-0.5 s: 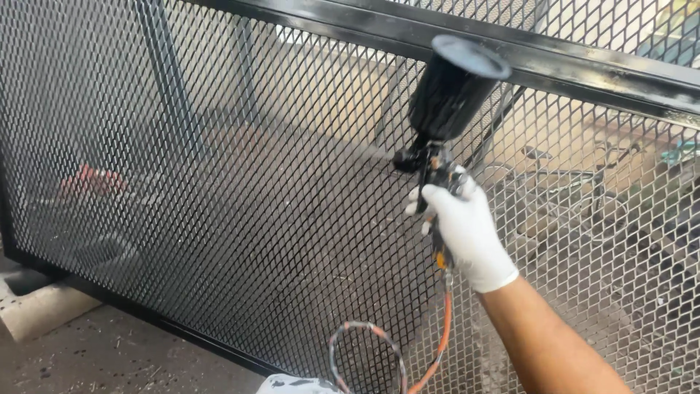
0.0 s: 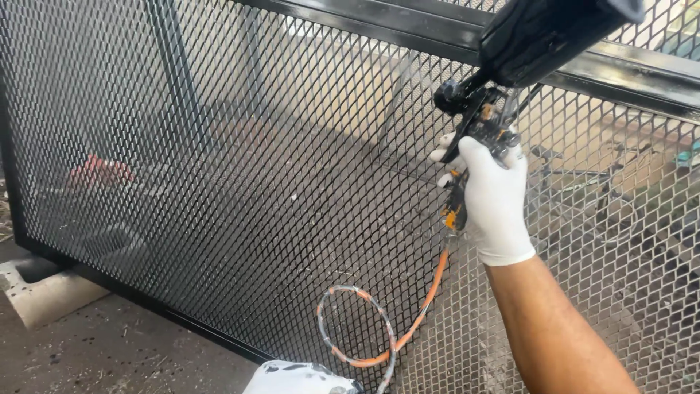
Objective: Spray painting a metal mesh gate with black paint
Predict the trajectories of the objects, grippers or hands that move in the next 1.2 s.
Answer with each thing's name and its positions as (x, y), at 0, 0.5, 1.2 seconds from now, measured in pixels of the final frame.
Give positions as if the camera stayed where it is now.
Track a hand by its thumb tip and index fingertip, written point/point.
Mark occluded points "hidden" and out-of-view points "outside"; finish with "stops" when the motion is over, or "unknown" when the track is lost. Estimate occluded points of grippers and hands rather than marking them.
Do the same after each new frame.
black paint spray gun: (498, 93) (396, 241) (338, 352)
orange air hose: (402, 340) outside outside
right hand: (464, 140)/(467, 128) (392, 285)/(389, 267) outside/(337, 377)

